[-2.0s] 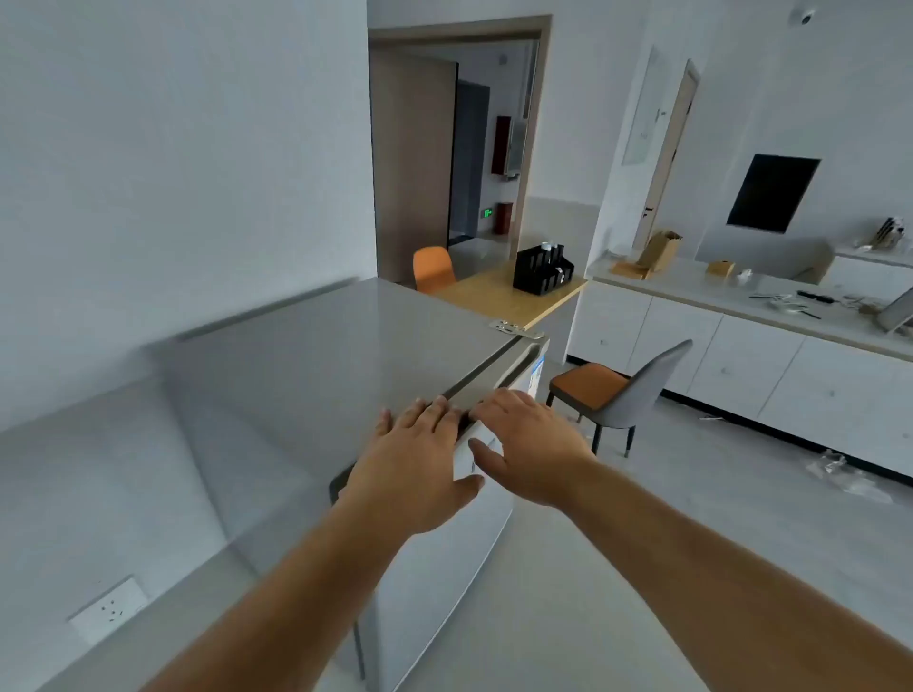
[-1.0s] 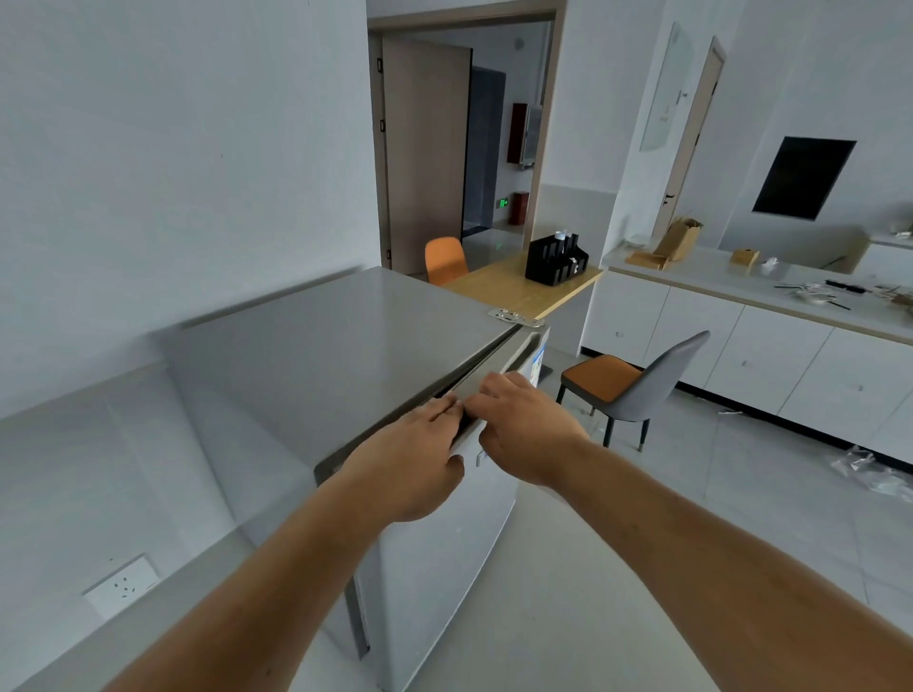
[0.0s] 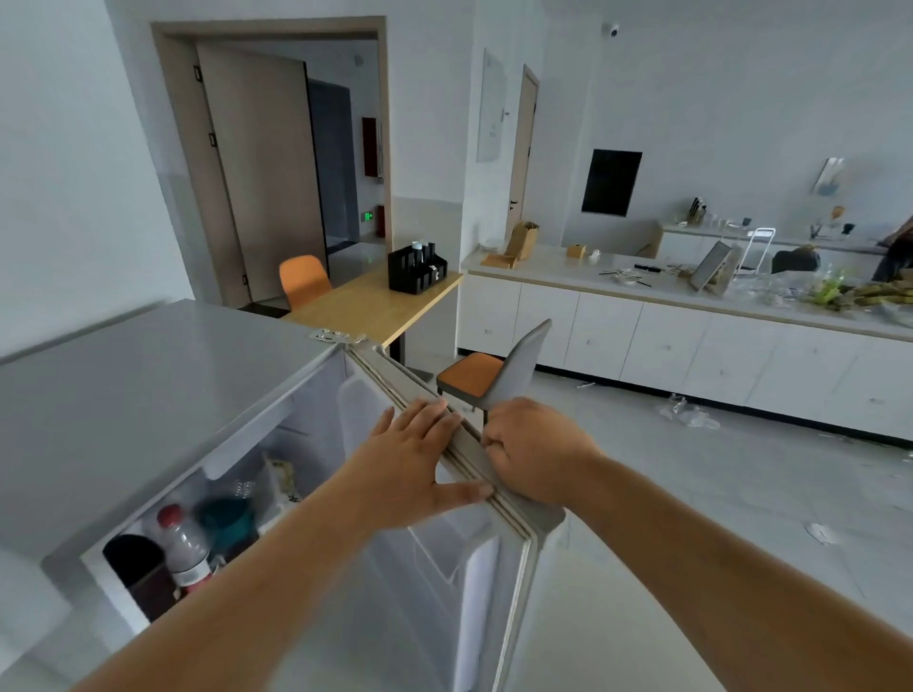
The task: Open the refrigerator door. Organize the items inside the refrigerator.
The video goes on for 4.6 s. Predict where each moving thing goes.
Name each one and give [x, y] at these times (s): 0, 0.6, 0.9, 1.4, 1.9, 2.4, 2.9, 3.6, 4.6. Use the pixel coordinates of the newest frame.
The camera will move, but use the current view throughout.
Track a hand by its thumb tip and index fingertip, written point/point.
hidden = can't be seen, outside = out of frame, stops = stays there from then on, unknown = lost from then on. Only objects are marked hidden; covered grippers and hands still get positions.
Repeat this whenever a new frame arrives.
refrigerator door: [442, 535] [447, 479] [458, 456] [456, 454] [455, 464] [340, 448] stops
left hand: [486, 485]/[458, 409] [520, 450]/[502, 382] [519, 429]/[511, 374] [521, 425]/[510, 370] [514, 426]/[502, 371] [381, 487]/[370, 459] [294, 539]/[270, 512] [293, 547]/[256, 529] [316, 520]/[284, 505]
right hand: [493, 436]/[495, 459] [553, 412]/[553, 427] [543, 409]/[553, 408] [542, 407]/[554, 403] [538, 410]/[553, 405] [419, 461]/[414, 443] [321, 496]/[318, 478] [275, 508]/[290, 494] [310, 482]/[304, 476]

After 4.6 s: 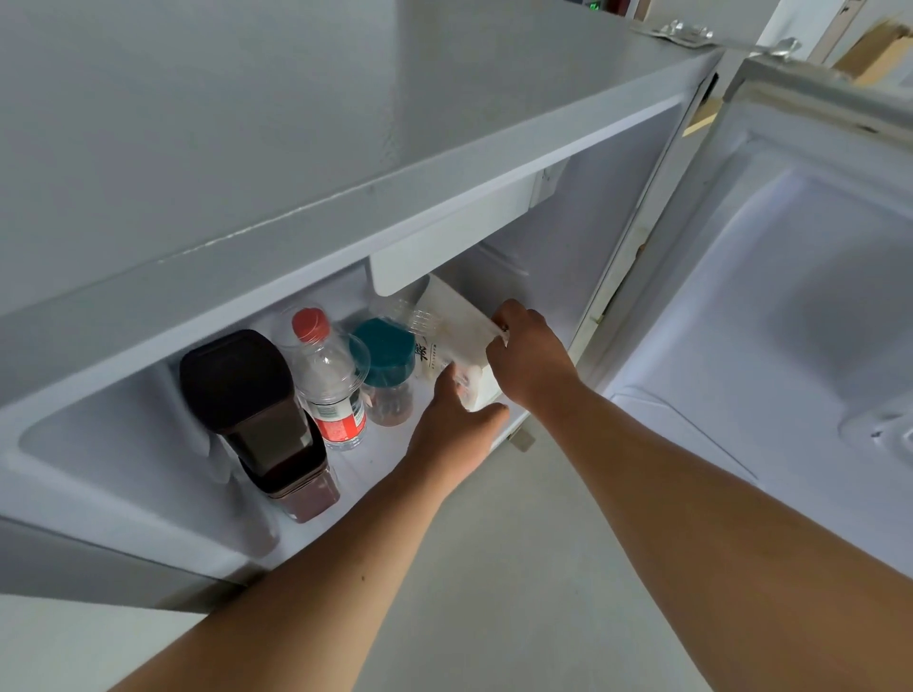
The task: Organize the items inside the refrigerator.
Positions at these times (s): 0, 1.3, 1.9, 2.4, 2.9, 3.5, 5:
white paper bag: [459, 342] [435, 295] [468, 331] stops
jar with teal lid: [385, 368] [385, 368] [371, 376] [375, 361] [402, 351] [401, 351] [401, 359]
clear plastic cup: [351, 362] [351, 362] [351, 362] [351, 362] [351, 362] [351, 362] [409, 433]
clear plastic cup: [402, 312] [402, 312] [382, 345] [378, 328] [401, 322] [394, 319] hidden
left hand: [504, 403]/[459, 358] [452, 380]/[441, 376] [417, 390]/[368, 385] [418, 393]/[382, 381] [449, 374]/[409, 366] [449, 378]/[398, 362] [397, 440]/[407, 441]
right hand: [504, 341]/[496, 327] [428, 329]/[410, 300] [387, 391]/[388, 326] [369, 376]/[395, 330] [388, 360]/[416, 315] [397, 356]/[417, 308] [333, 385]/[340, 313]

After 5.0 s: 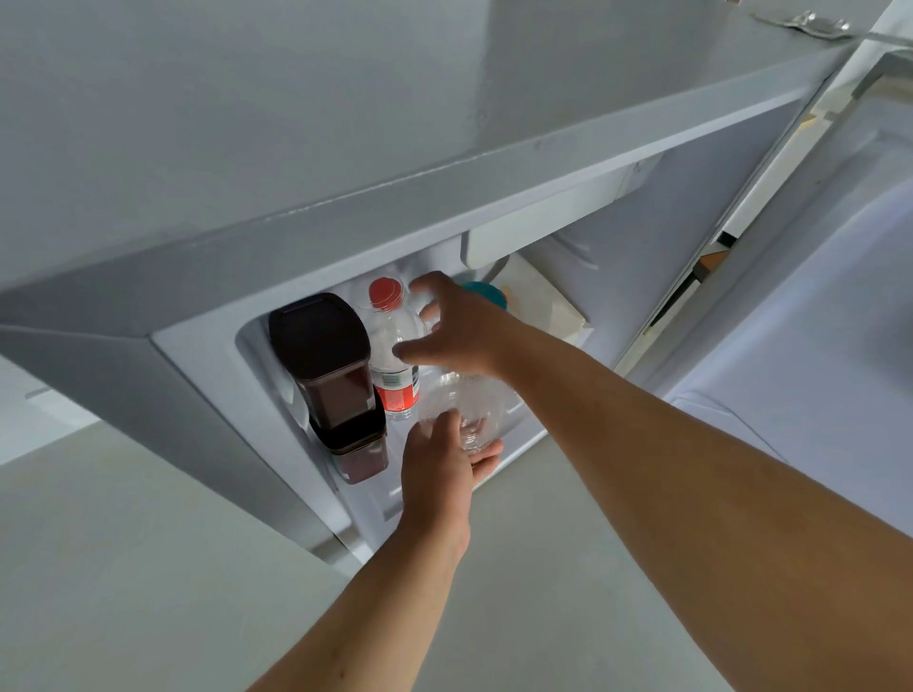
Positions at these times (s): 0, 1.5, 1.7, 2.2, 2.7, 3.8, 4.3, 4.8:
water bottle with red cap: [392, 354] [392, 354] [392, 354] [392, 354] [392, 354] [392, 354] [419, 345] [446, 383]
clear plastic cup: [464, 411] [438, 426] [439, 423] [446, 414] [463, 425] [510, 408] [505, 421] [505, 421]
clear plastic cup: hidden hidden hidden [470, 290] [508, 375] [513, 380] hidden hidden
left hand: [453, 416]/[461, 418] [433, 425]/[439, 425] [431, 424]/[438, 426] [438, 417]/[443, 417] [450, 428]/[455, 429] [471, 425]/[455, 410] [447, 431]/[415, 399] [465, 430]/[434, 403]
right hand: [401, 355]/[412, 288] [383, 321]/[445, 246] [375, 317]/[405, 246] [436, 289]/[480, 249] [481, 387]/[503, 319] [498, 403]/[531, 352] [390, 310]/[408, 266] [425, 348]/[436, 324]

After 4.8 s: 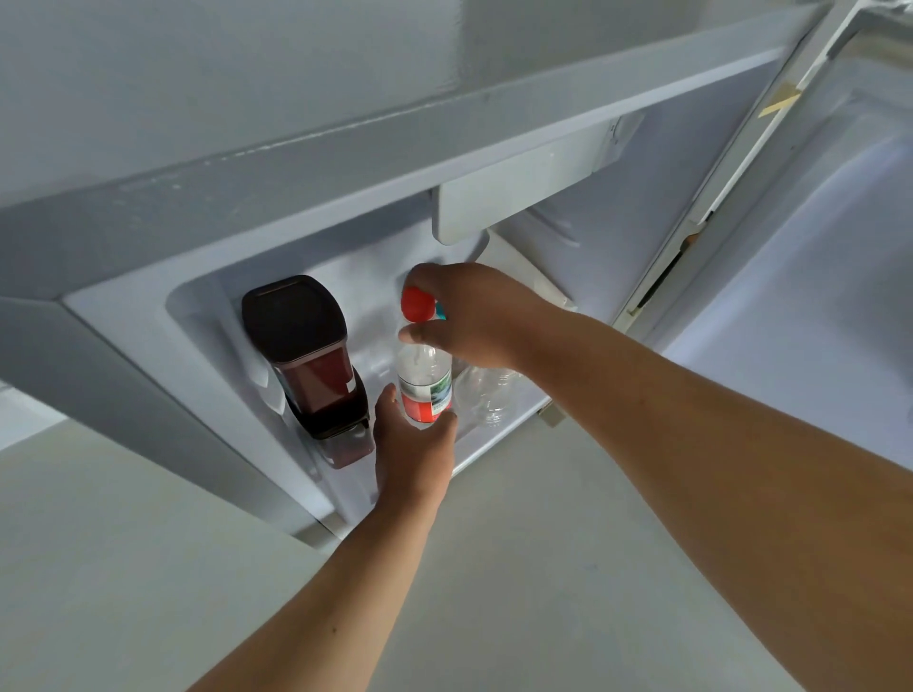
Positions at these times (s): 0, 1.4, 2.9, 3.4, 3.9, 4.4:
water bottle with red cap: [424, 364] [394, 391] stops
dark-lidded brown container: [302, 342] [302, 337] [389, 322] [372, 349] [380, 358] [393, 384]
dark-lidded brown container: [340, 431] [340, 431] [340, 431] [340, 431] [340, 431] [313, 390]
left hand: [448, 411]/[417, 385] [403, 421]/[338, 370] unknown
right hand: [403, 329]/[414, 305] [318, 286]/[362, 308] [411, 280]/[428, 278] [385, 313]/[393, 314] [408, 339]/[413, 328] [317, 386]/[321, 339]

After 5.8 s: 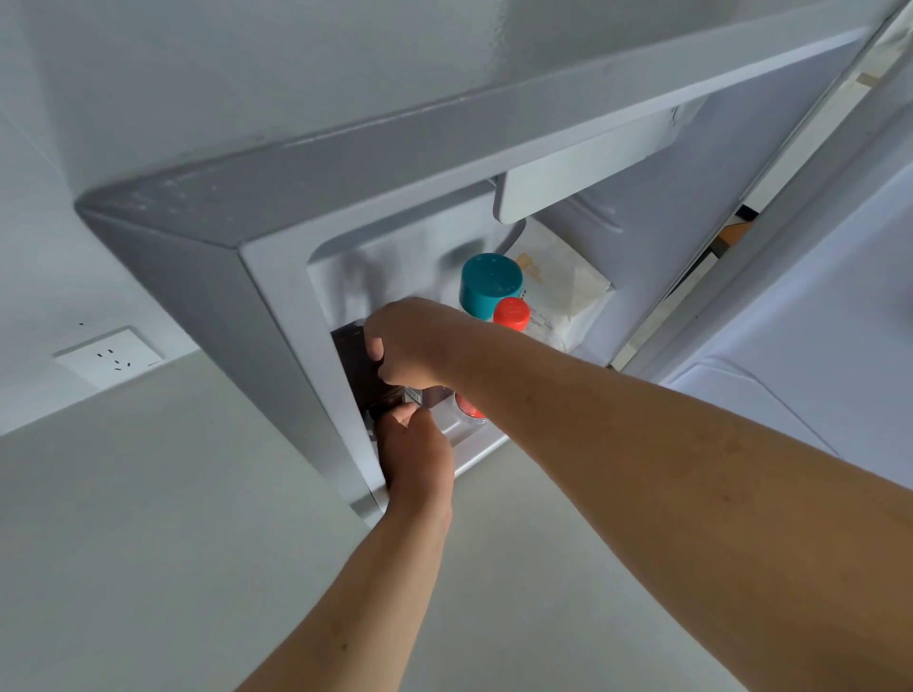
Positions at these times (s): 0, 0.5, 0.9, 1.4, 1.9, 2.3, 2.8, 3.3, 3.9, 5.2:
water bottle with red cap: [496, 350] [496, 350] [496, 350] [496, 350] [524, 349] [534, 349] [521, 353] [526, 354] [524, 351] [519, 359]

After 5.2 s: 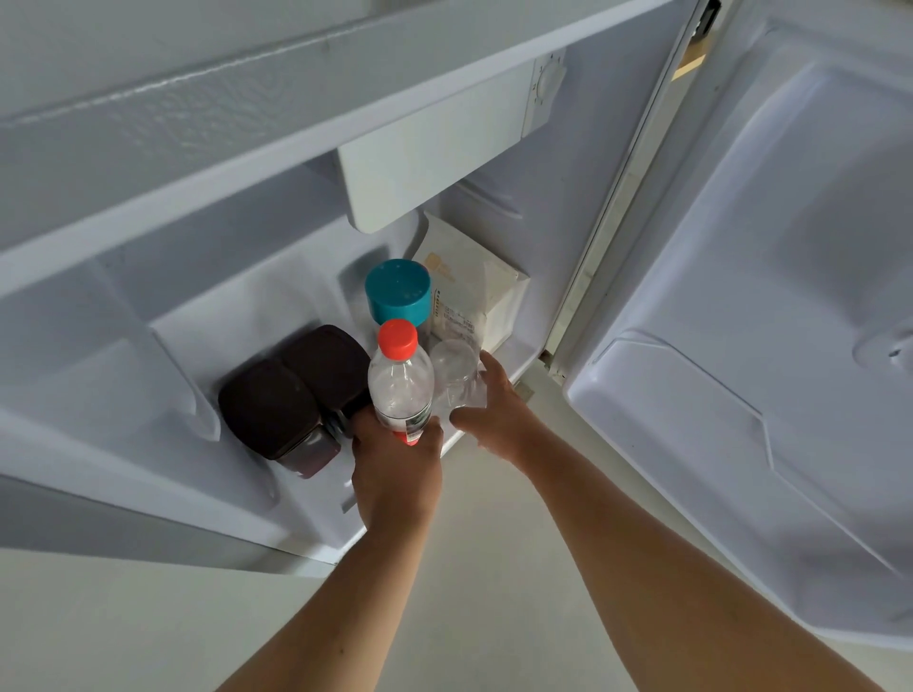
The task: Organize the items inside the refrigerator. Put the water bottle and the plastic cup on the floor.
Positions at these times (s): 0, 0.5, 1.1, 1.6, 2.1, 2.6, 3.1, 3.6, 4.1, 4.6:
water bottle with red cap: [401, 381] [402, 380] [423, 394] [439, 430] [424, 556] outside [182, 608] [202, 575] [215, 559] [214, 562]
clear plastic cup: [455, 377] [454, 382] [476, 406] [518, 460] [538, 618] outside [266, 681] [256, 666] [252, 651] [258, 649]
left hand: [433, 417]/[381, 416] [427, 419]/[381, 414] [451, 447]/[409, 416] [468, 488]/[424, 449] [472, 632]/[416, 551] outside [209, 669]/[200, 612] [220, 634]/[213, 579] [232, 609]/[225, 560] [222, 622]/[200, 563]
right hand: [451, 420]/[477, 351] [436, 354]/[463, 362] [458, 374]/[468, 375] [518, 430]/[506, 421] [537, 573]/[511, 525] outside/[371, 641] [250, 671]/[310, 631] [239, 660]/[325, 601] [245, 650]/[332, 592] [277, 624]/[331, 589]

